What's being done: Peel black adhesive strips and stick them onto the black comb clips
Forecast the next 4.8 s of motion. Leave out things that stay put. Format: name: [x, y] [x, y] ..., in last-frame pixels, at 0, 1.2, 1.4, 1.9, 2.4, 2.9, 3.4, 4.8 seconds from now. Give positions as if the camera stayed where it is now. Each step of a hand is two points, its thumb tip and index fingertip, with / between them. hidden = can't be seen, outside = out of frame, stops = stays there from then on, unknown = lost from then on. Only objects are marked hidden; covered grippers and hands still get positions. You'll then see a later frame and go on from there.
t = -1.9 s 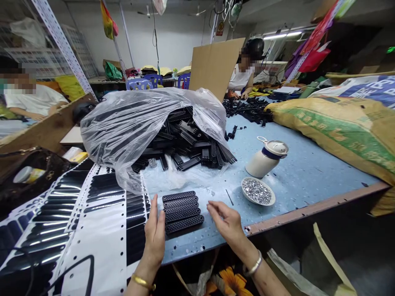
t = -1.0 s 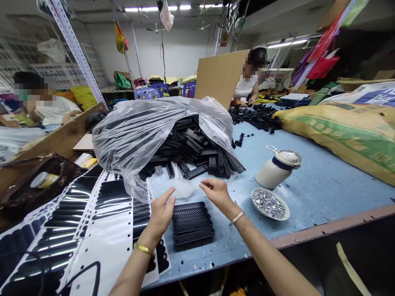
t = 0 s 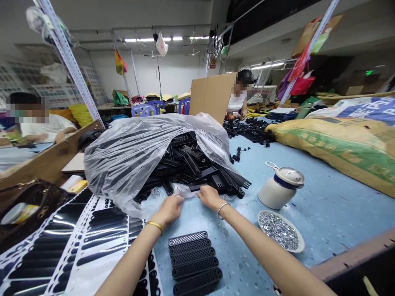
clear plastic bag of black clips: [162, 160] [164, 160] [164, 160] [164, 158] [160, 160] [154, 170] stops
black comb clip: [196, 187] [196, 187] [196, 187] [188, 212] [187, 188] [196, 197] stops
left hand: [179, 206]/[184, 207] [179, 213]/[184, 211] [171, 206]/[181, 205] [180, 212]/[185, 207] [180, 208]/[185, 209] outside/[184, 239] [178, 290]/[181, 238] [162, 263]/[157, 241]
right hand: [196, 195]/[198, 191] [191, 193]/[191, 190] [189, 192]/[190, 188] [197, 215]/[191, 213] [188, 197]/[189, 192] [272, 213]/[269, 213] [266, 230]/[263, 219] [264, 219]/[268, 221]

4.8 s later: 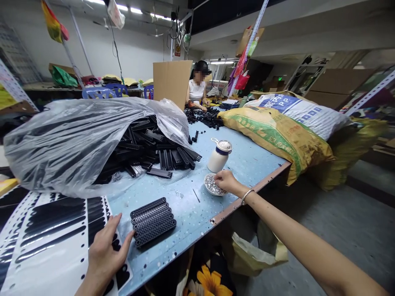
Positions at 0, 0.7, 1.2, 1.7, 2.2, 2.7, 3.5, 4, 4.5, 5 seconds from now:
left hand: [127, 228]/[121, 213] [142, 235]/[135, 208] [157, 234]/[150, 210] [146, 213]/[154, 208] [141, 208]/[146, 208] [137, 209]/[143, 204] [134, 214]/[145, 209] [127, 219]/[139, 210] [123, 219]/[138, 209] [125, 228]/[141, 212]
right hand: [210, 179]/[213, 180] [155, 213]/[151, 218] [158, 213]/[153, 216] [157, 211]/[155, 213] [163, 197]/[161, 202] [171, 202]/[161, 200] [177, 204]/[165, 200] [176, 205]/[164, 200] [176, 204]/[164, 200] [171, 204]/[160, 202]

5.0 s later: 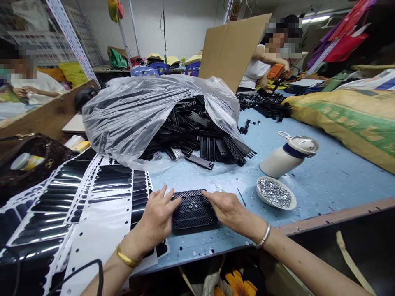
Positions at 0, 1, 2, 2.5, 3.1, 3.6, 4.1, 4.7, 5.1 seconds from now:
left hand: [165, 209]/[181, 199] [172, 211]/[187, 199] [172, 211]/[186, 200] [173, 210]/[185, 200] [173, 211]/[186, 201] [173, 210]/[185, 200] [173, 211]/[187, 200] [156, 217]/[174, 201] [156, 216]/[173, 201]
right hand: [214, 200]/[201, 194] [225, 213]/[207, 199] [225, 208]/[206, 199] [216, 204]/[203, 202] [220, 211]/[205, 199] [220, 209]/[205, 196] [222, 211]/[205, 196] stops

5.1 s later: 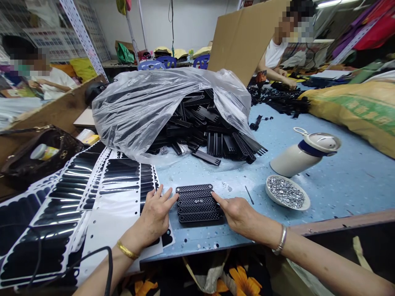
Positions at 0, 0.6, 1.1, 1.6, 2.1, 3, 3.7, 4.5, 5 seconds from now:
left hand: [161, 209]/[179, 195] [164, 210]/[179, 197] [176, 196]/[180, 198] [176, 194]/[181, 196] [176, 192]/[181, 193] [163, 206]/[179, 197] [180, 216]/[195, 201] stops
right hand: [228, 210]/[209, 192] [228, 211]/[210, 193] [228, 210]/[210, 192] [228, 211]/[210, 193] [228, 211]/[210, 192] [229, 212]/[210, 193] [222, 216]/[201, 201] [236, 219]/[215, 201] [229, 213]/[213, 200]

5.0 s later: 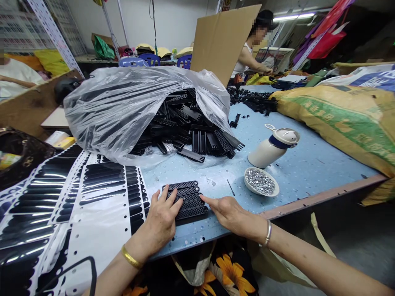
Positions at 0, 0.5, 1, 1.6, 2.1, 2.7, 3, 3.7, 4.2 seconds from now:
left hand: [167, 213]/[182, 199] [153, 216]/[168, 202] [150, 214]/[166, 203] [153, 217]/[167, 202] [162, 232]/[172, 221] [161, 233]/[168, 217] stops
right hand: [213, 205]/[198, 196] [215, 208]/[199, 195] [214, 207]/[199, 195] [203, 197]/[193, 194] [198, 193]/[195, 200] [200, 201]/[200, 208] [204, 199]/[198, 200] [221, 216]/[202, 204] [225, 197]/[216, 193]

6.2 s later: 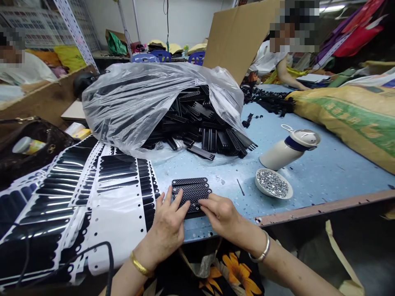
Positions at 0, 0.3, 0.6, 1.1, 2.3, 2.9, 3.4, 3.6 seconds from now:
left hand: [176, 216]/[190, 201] [178, 211]/[185, 201] [171, 212]/[177, 204] [167, 209]/[178, 199] [180, 219]/[180, 204] [171, 214]/[177, 205] [187, 216]/[196, 205] [185, 214]/[194, 201]
right hand: [204, 204]/[198, 210] [207, 213]/[194, 211] [214, 219]/[196, 208] [214, 221]/[195, 207] [215, 222]/[195, 207] [213, 222]/[194, 206] [216, 228]/[195, 205] [214, 228]/[195, 206]

